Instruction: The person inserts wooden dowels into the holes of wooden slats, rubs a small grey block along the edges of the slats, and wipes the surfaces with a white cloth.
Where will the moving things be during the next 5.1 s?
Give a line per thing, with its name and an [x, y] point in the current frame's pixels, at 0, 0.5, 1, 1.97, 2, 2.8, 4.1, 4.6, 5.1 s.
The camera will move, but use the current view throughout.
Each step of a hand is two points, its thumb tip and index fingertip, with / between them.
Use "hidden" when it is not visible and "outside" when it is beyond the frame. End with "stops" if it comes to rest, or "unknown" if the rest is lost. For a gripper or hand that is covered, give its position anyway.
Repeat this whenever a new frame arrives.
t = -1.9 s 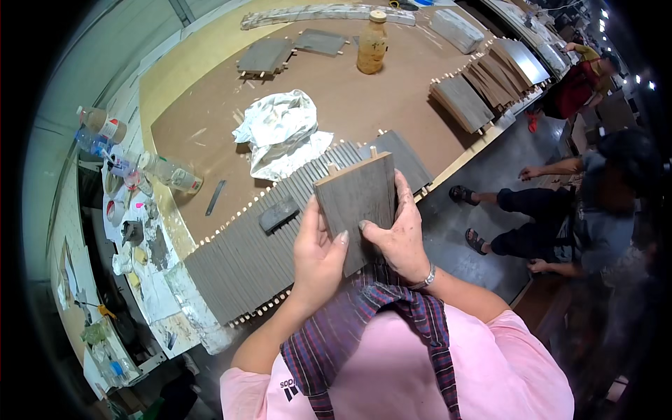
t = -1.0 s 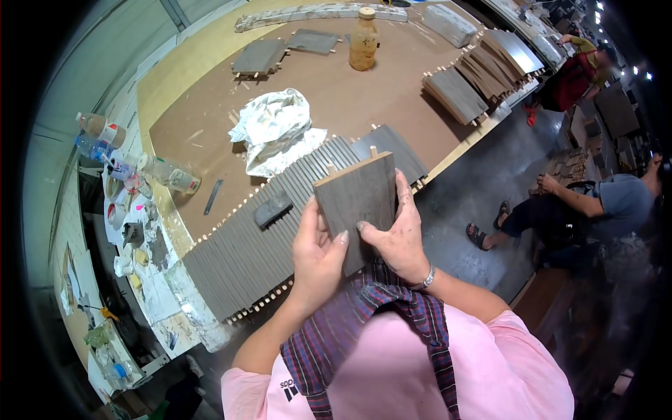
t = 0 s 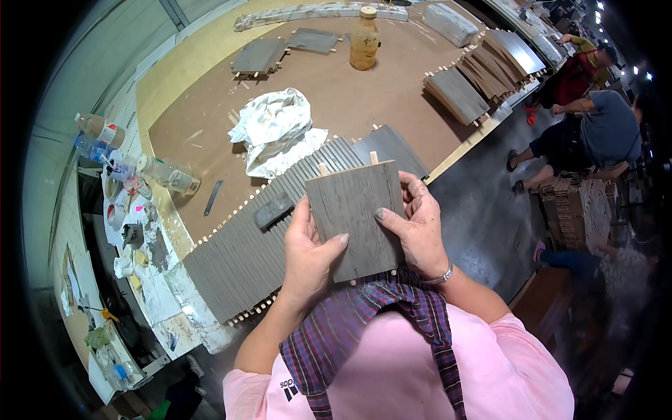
grey wooden slat with dowels: [357, 220] [345, 217] [347, 219] [352, 222] [350, 222] [349, 227] [252, 262] stops
thin metal blade: [213, 197] [213, 197] [213, 197] [213, 197] [213, 197] [219, 189] [237, 277] stops
left hand: [348, 237]/[325, 187] [335, 232]/[310, 188] [336, 238]/[312, 188] [340, 230]/[320, 191] [336, 228]/[316, 191] [217, 198]/[212, 192] [235, 284]/[231, 273] stops
right hand: [378, 212]/[388, 173] [363, 218]/[376, 173] [365, 218]/[380, 179] [375, 222]/[375, 187] [372, 224]/[368, 191] [366, 233]/[360, 205] [267, 250]/[253, 226] stops

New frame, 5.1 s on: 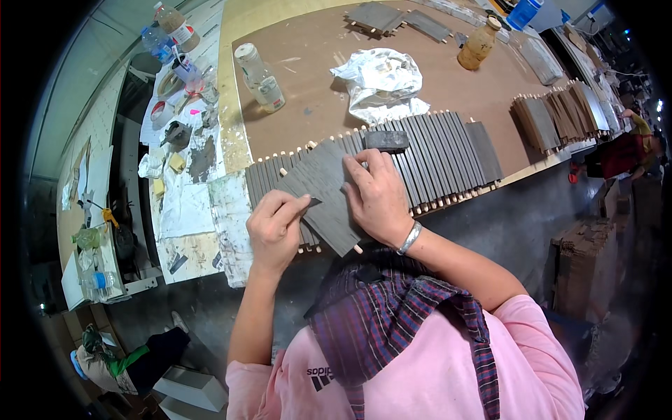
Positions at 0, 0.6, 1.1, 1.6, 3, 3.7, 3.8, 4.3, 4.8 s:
thin metal blade: [310, 203] [311, 205] [311, 205] [311, 208] [247, 132] [273, 142] stops
putty-covered spatula: [169, 136] [169, 136] [169, 136] [169, 136] [169, 136] [171, 140] [173, 141] [169, 143] [279, 214]
left hand: [301, 208]/[306, 201] [300, 208]/[306, 203] [299, 209]/[305, 204] [303, 213]/[308, 208] [242, 138]/[249, 121] [166, 152]/[165, 143] [168, 151]/[169, 140] [163, 150]/[161, 147] [267, 228]/[267, 214]
right hand: [350, 186]/[348, 159] [350, 187]/[348, 159] [349, 186]/[347, 160] [349, 187]/[346, 160] [348, 190]/[344, 162] [357, 196]/[350, 162] [358, 196]/[349, 162] [360, 196]/[348, 161] [353, 192]/[346, 163]

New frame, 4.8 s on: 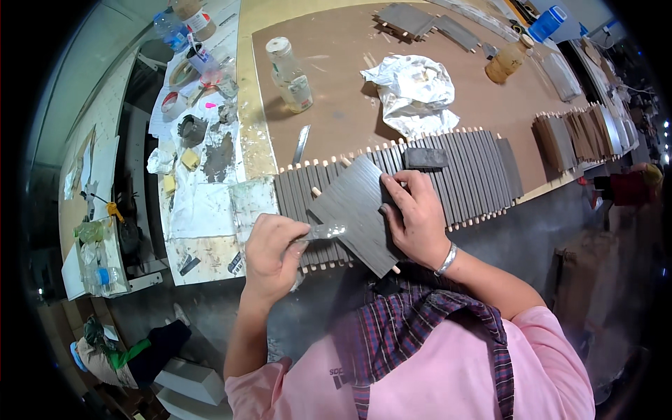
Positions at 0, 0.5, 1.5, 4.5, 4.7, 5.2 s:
putty-covered spatula: [321, 232] [342, 234] [346, 230] [343, 231] [314, 209] [186, 133]
left hand: [300, 241]/[303, 228] [314, 238]/[326, 228] [318, 238]/[331, 228] [319, 235]/[321, 230] [294, 220]/[296, 216] [181, 138]/[183, 136]

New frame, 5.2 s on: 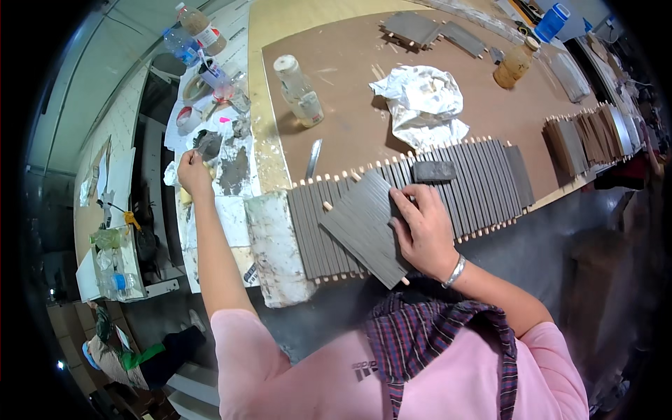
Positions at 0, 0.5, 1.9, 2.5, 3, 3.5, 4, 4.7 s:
grey wooden slat with dowels: [369, 226] [370, 227] [528, 186] [524, 127] [501, 160] [508, 160] [493, 118] [512, 142]
putty-covered spatula: [201, 148] [205, 141] hidden hidden [282, 105] stops
white cloth: [422, 106] [422, 106] [413, 109] [501, 157] [464, 152] [425, 101] [454, 152] [413, 70]
left hand: [195, 153]/[197, 151] [204, 143]/[203, 138] [412, 102]/[401, 73] [508, 172]/[516, 148] [487, 170]/[518, 150] [472, 142]/[490, 126] [511, 194]/[529, 185] [469, 96]/[478, 68]
right hand: [397, 222]/[395, 190] [400, 226]/[395, 192] [537, 195]/[526, 180] [531, 158]/[518, 146] [513, 177]/[495, 149] [518, 174]/[504, 151] [511, 144]/[500, 133] [538, 141]/[516, 128]

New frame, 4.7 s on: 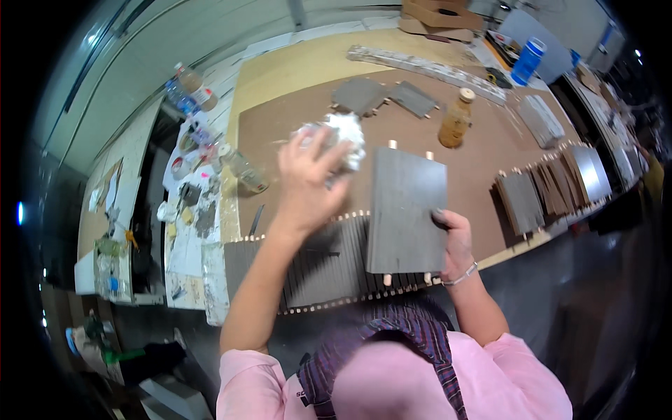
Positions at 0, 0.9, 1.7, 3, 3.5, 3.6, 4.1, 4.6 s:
grey wooden slat with dowels: [407, 212] [332, 252] [310, 224] [344, 238] [341, 239] [346, 240] [341, 244] [343, 248]
putty-covered spatula: [184, 196] [185, 197] [216, 225] [282, 247] [278, 246] [280, 243] [279, 248] [279, 254]
white cloth: [334, 145] [341, 169] stops
left hand: [341, 177]/[347, 150] [185, 199]/[183, 197] [217, 237]/[221, 229] [275, 265]/[283, 250] [270, 263]/[277, 252] [265, 255]/[276, 245] [266, 259]/[277, 249] [265, 267]/[274, 255]
right hand: [440, 209]/[414, 198] [371, 228]/[328, 219] [344, 188]/[298, 197] [398, 221]/[344, 214] [401, 219]/[336, 213] [409, 224]/[348, 215] [407, 226]/[340, 219] [405, 232]/[343, 224]

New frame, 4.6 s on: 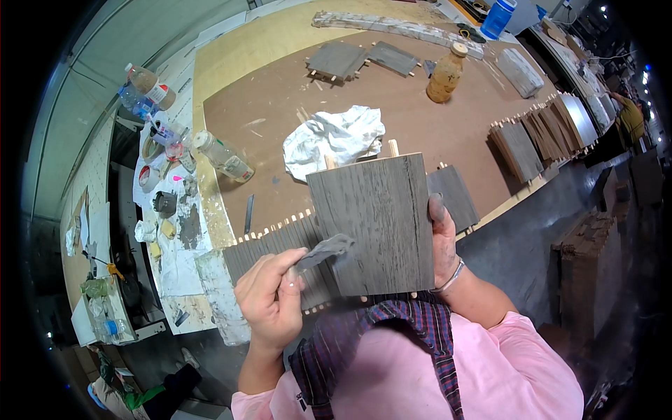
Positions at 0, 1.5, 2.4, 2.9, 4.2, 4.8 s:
grey wooden slat with dowels: [374, 224] [382, 200] [485, 162] [443, 162] [390, 180] [397, 177]
putty-covered spatula: [323, 251] [158, 203] [167, 203] stops
small grey sanding block: hidden hidden [339, 224] [328, 222] [389, 237] [365, 235]
left hand: [290, 270]/[298, 253] [152, 204]/[140, 205] [286, 191]/[291, 186] [330, 242]/[321, 214] [377, 257]/[407, 235] [353, 256]/[380, 234]
right hand: [441, 193]/[366, 197] [442, 169]/[368, 161] [531, 148]/[475, 126] [492, 136]/[428, 126] [423, 147]/[373, 148] [430, 146]/[384, 146]

